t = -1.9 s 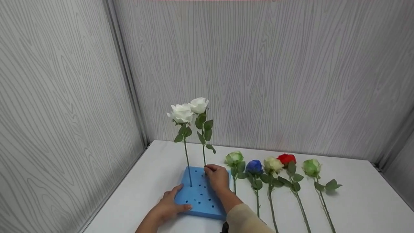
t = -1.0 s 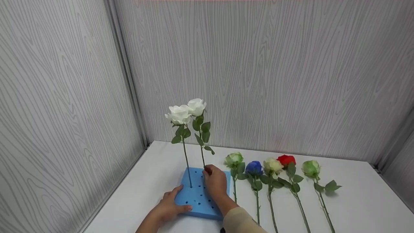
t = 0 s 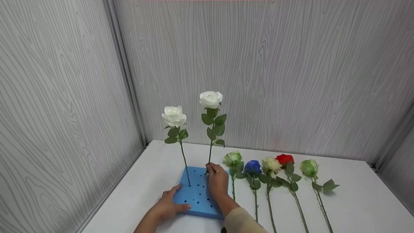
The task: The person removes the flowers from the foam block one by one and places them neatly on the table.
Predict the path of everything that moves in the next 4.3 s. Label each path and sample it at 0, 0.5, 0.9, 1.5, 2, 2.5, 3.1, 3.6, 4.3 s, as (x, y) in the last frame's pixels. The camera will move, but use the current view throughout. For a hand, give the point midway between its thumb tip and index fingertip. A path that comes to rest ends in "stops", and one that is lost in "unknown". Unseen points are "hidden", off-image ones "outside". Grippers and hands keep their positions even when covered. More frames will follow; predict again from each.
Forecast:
white rose with many leaves: (213, 131) (228, 130) (224, 130) (234, 132) (244, 136) (256, 140) (278, 143) (295, 153) (308, 170)
right hand: (204, 162) (211, 161) (216, 162) (229, 166) (238, 171) (249, 175) (273, 180) (290, 188) (311, 205)

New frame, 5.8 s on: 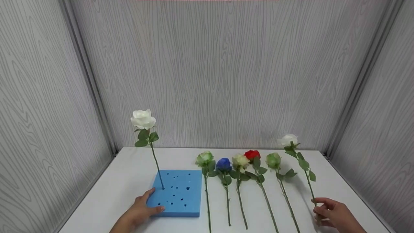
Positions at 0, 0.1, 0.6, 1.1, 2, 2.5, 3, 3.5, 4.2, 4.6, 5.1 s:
white rose with many leaves: (305, 173) (308, 173) (313, 179) (312, 185) (309, 187) stops
right hand: (309, 202) (310, 203) (316, 209) (316, 212) (319, 213) (319, 214) (318, 215) (316, 209) (278, 193) (246, 193) (213, 192)

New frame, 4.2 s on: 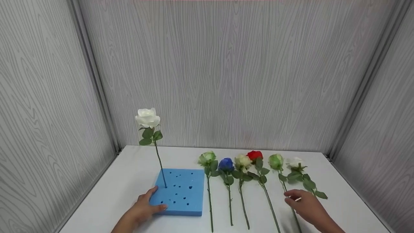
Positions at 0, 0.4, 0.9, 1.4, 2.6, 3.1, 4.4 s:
white rose with few leaves: (156, 146) (156, 146) (156, 146) (156, 146) (156, 146) (157, 146) (178, 142)
right hand: (281, 194) (249, 193) (216, 191) (190, 184) (161, 176) (159, 177) (165, 173)

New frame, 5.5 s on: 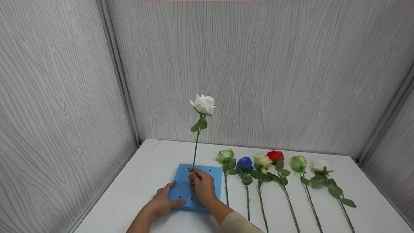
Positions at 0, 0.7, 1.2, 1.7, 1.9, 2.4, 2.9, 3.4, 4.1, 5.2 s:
white rose with few leaves: (197, 138) (207, 141) (215, 144) (225, 145) (229, 145) (239, 148) (249, 152) (258, 154) (287, 160) (317, 172)
right hand: (186, 168) (200, 171) (209, 175) (220, 176) (225, 176) (234, 179) (241, 180) (253, 183) (282, 187) (314, 201)

